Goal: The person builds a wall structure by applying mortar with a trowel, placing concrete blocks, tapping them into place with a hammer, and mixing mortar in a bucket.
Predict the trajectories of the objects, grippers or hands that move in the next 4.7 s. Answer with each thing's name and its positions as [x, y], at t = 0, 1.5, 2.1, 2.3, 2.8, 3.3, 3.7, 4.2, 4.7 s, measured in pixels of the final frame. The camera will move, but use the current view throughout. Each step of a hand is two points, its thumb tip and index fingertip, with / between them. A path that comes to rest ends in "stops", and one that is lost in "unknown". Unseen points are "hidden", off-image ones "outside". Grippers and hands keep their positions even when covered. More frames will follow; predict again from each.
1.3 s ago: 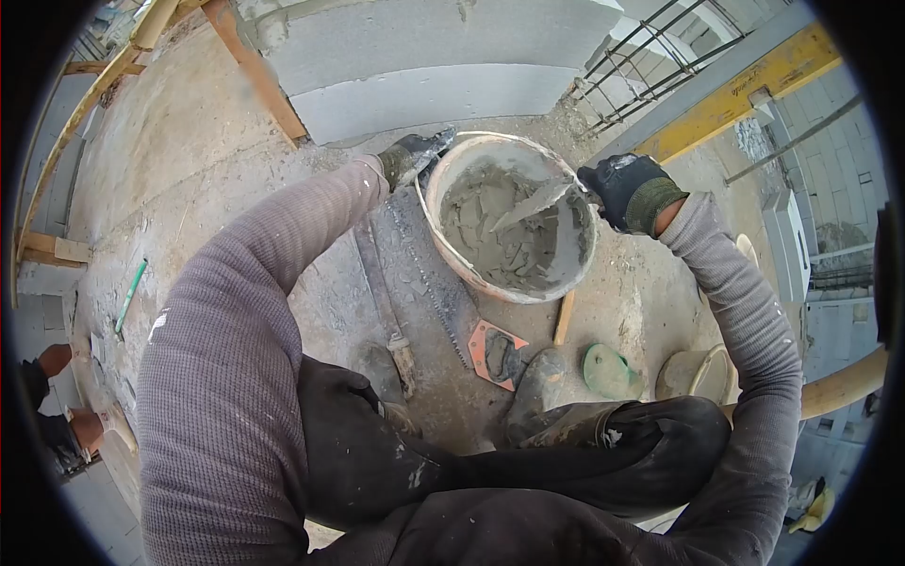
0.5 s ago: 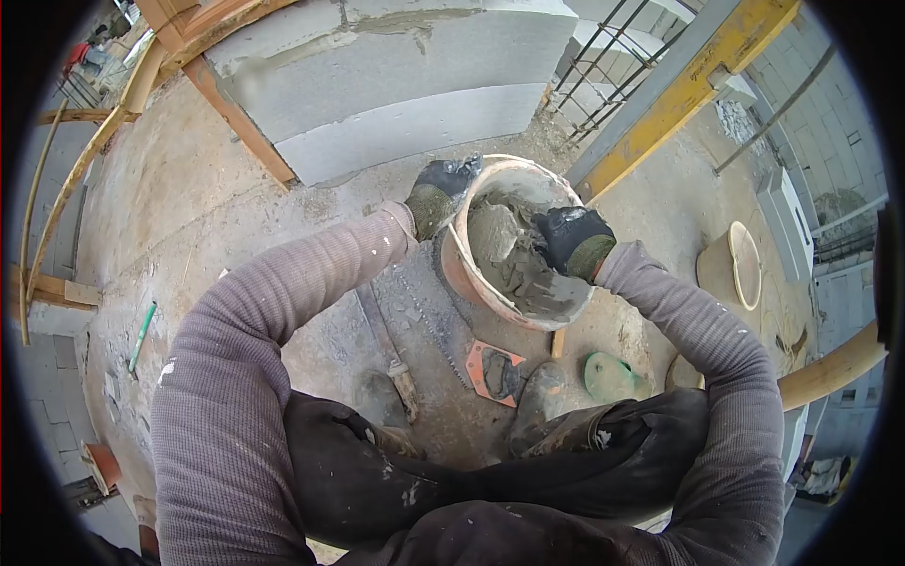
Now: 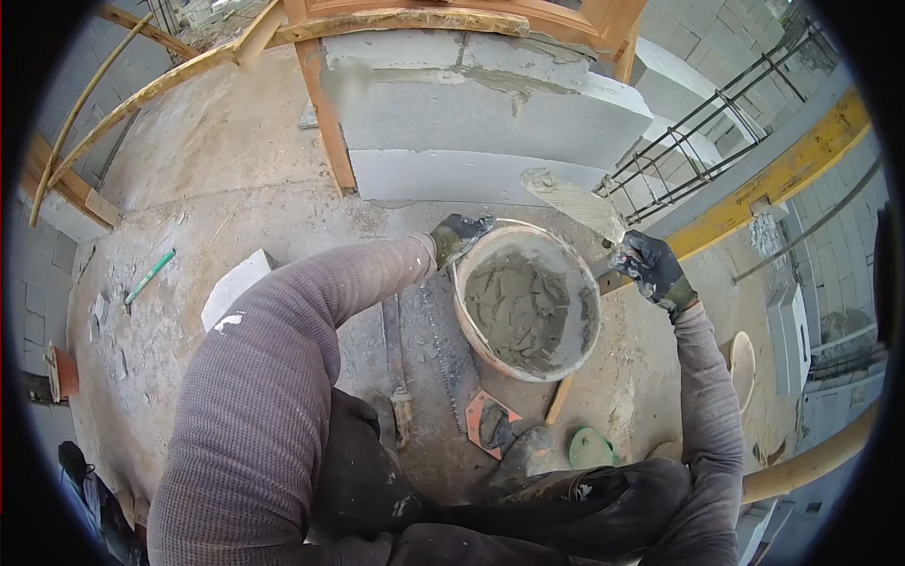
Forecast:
orange mortar bucket: [526, 300] [523, 300] [526, 302] [526, 304] [514, 308] [508, 303] [506, 294] [509, 292] [525, 292]
wooden-handled trowel: [591, 215] [520, 123] [557, 170] [604, 162] [605, 250] [616, 353] [578, 398] [598, 357] [579, 421]
left hand: [494, 222]/[486, 232] [492, 221]/[481, 237] [493, 223]/[477, 241] [497, 220]/[476, 227] [486, 219]/[477, 227] [486, 212]/[473, 218] [500, 199]/[490, 198] [494, 205]/[499, 195] [517, 202]/[496, 192]
right hand: [614, 267]/[614, 247] [537, 163]/[541, 155] [578, 211]/[571, 203] [610, 205]/[601, 194] [618, 299]/[613, 283] [621, 394]/[617, 385] [587, 434]/[587, 431] [591, 394]/[608, 380] [591, 449]/[594, 447]

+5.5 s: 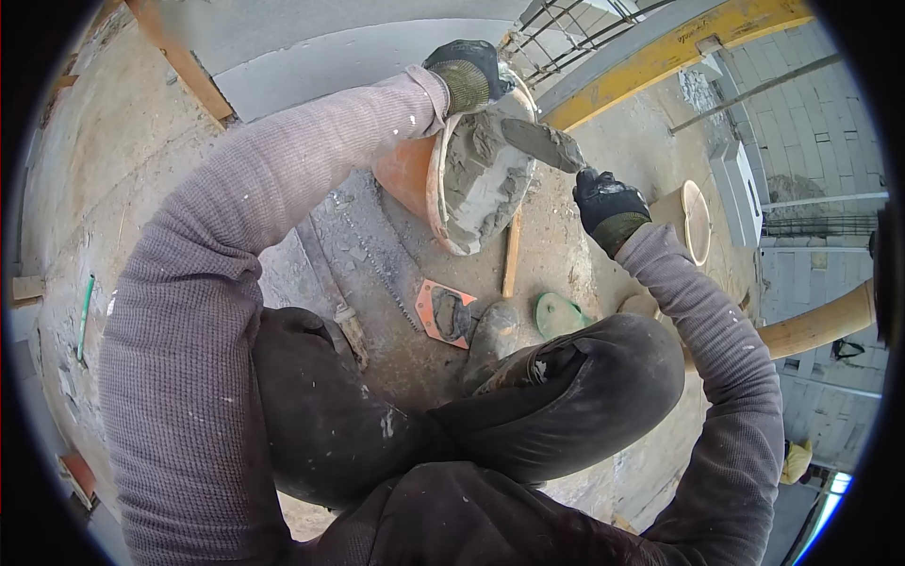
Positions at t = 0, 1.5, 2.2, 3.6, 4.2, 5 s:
orange mortar bucket: [460, 163] [446, 144] [455, 154] [452, 151] [454, 159] [477, 170]
wooden-handled trowel: [554, 150] [504, 209] [502, 150] [505, 159] [443, 200] [438, 201]
left hand: [510, 85]/[481, 70] [433, 49]/[425, 49] [482, 81]/[460, 73] [455, 70]/[451, 69] [456, 69]/[451, 67] [494, 89]/[487, 82]
right hand: [588, 189]/[594, 184] [518, 233]/[500, 219] [515, 155]/[507, 160] [494, 157]/[499, 158] [478, 242]/[477, 220] [466, 249]/[462, 223]

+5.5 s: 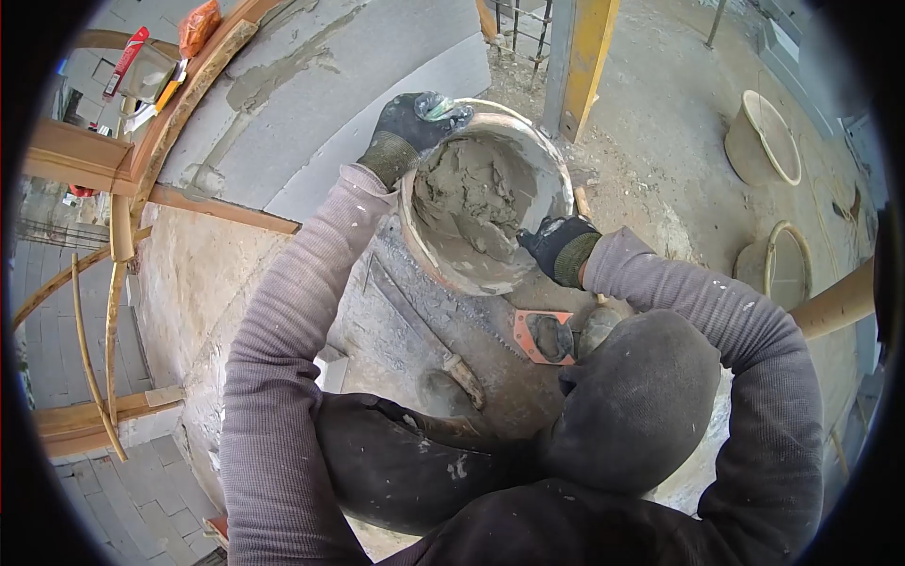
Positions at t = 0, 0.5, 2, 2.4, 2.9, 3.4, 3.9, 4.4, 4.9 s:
orange mortar bucket: [484, 198] [474, 193] [510, 201] [510, 197] [451, 187] [448, 185] [457, 180] [474, 199] [481, 200]
wooden-handled trowel: [498, 226] [465, 160] hidden hidden [578, 235] [625, 195] [620, 250] [591, 215] [540, 176]
left hand: [463, 116]/[443, 115] [451, 107]/[432, 113] [492, 105]/[478, 96] [491, 106]/[476, 96] [396, 110]/[390, 115] [391, 117]/[381, 121] [390, 107]/[380, 114] [452, 107]/[425, 102] [455, 110]/[431, 119]
right hand: [543, 246]/[533, 230] [508, 197]/[512, 181] [549, 222]/[536, 182] [583, 252]/[574, 221] [612, 280]/[608, 251] [624, 271]/[620, 255] [635, 282]/[638, 284] [604, 247]/[616, 238] [577, 220]/[579, 195]

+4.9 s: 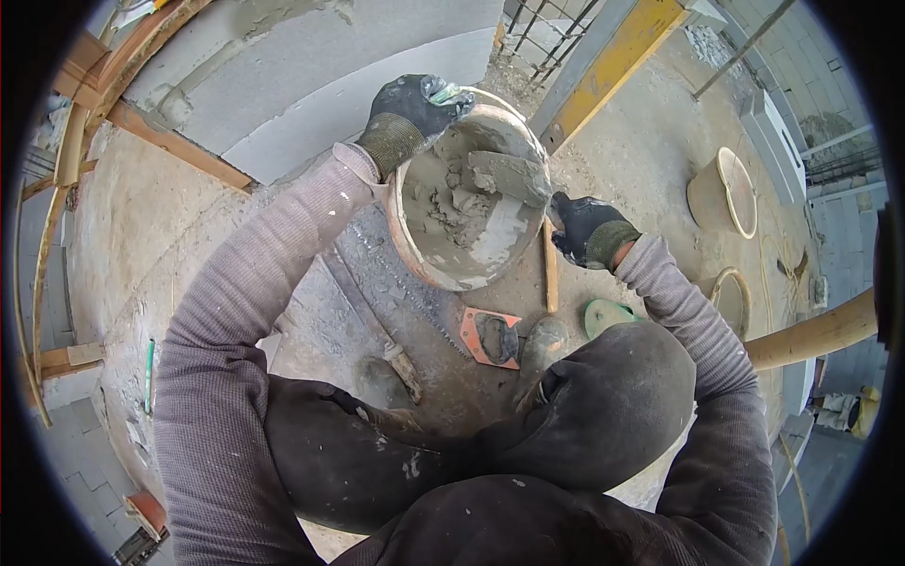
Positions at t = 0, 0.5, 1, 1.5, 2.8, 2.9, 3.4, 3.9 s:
orange mortar bucket: [468, 191] [488, 192] [469, 186] [465, 183] [416, 171] [418, 169] stops
wooden-handled trowel: [518, 180] [462, 223] [456, 212] [518, 195] [465, 207] [466, 192] stops
left hand: [469, 95]/[438, 97] [488, 97]/[463, 95] [453, 88]/[434, 89] [447, 87]/[430, 91] [354, 105]/[350, 109] [359, 101]/[349, 109] [359, 100]/[341, 109] [357, 106]/[336, 105]
right hand: [557, 230]/[561, 207] [523, 253]/[518, 238] [507, 235]/[505, 229] [569, 223]/[574, 214] [496, 154]/[495, 120] [481, 76]/[486, 37] outside outside

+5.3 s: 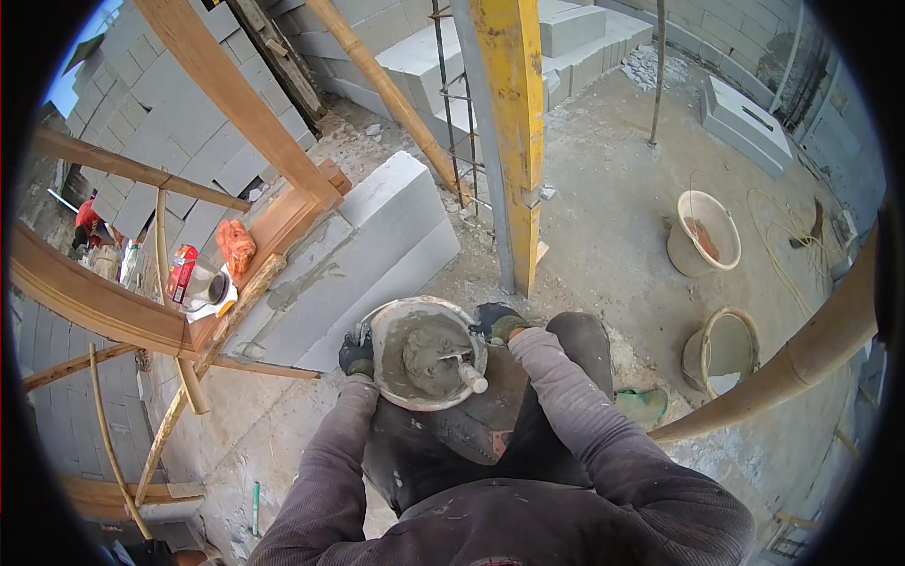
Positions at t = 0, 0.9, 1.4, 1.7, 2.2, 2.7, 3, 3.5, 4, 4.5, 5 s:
white concrete block with a cut corner: [334, 482] [334, 482] [334, 482] [337, 481] [325, 478] [324, 464] [286, 481] [280, 356] [407, 189] [422, 156] [400, 170]
left hand: [369, 327]/[349, 330] [365, 333]/[361, 333] [286, 435]/[267, 442] [322, 506]/[320, 510] [314, 506]/[306, 509] [311, 472]/[302, 485] [283, 493]/[242, 490] [261, 436]/[203, 394] [384, 262]/[322, 232] [392, 234]/[361, 222] [388, 229]/[368, 217]
right hand: [468, 327]/[478, 311] [482, 330]/[484, 323] [481, 324]/[489, 318] [478, 306]/[485, 297] [328, 368]/[319, 340] [390, 391]/[388, 370] [412, 370]/[411, 344] [379, 347]/[361, 333] [459, 166]/[451, 158] [450, 159]/[458, 136] [461, 169]/[466, 165]

